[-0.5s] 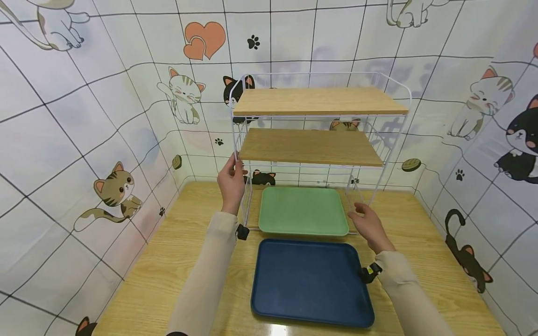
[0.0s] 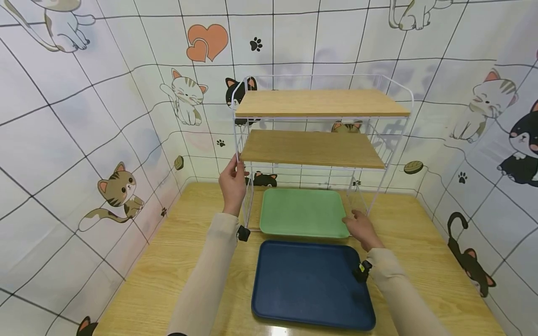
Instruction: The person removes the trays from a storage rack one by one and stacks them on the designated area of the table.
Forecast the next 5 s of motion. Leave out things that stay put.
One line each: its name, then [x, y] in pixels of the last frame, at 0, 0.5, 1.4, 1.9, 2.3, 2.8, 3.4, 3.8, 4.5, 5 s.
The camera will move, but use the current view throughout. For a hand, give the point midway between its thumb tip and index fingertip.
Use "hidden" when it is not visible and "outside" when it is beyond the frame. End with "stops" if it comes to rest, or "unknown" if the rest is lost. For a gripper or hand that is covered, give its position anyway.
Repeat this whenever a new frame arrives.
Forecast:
light green rectangular tray: [304, 213] [304, 213] [304, 213] [303, 212] [303, 212] [303, 212] [302, 205] [305, 204] [312, 218] [314, 229]
right hand: [351, 214] [347, 220] [351, 227] [348, 225] [351, 224] [352, 223] [355, 219] [361, 221] [371, 236] [373, 250]

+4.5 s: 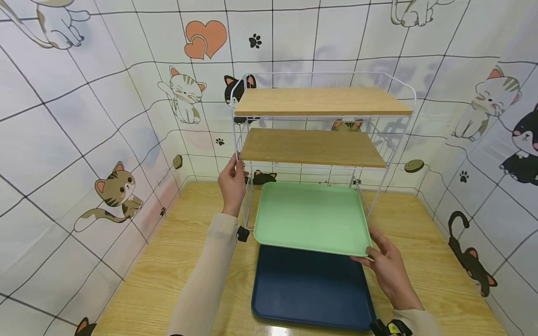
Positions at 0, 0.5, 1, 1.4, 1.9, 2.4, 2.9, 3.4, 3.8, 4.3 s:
light green rectangular tray: [312, 217] [314, 229] [316, 241] [314, 254] [314, 265] [316, 272] [315, 277] [314, 280] stops
right hand: [372, 235] [374, 249] [380, 264] [380, 280] [381, 292] [383, 300] [381, 302] [379, 305] stops

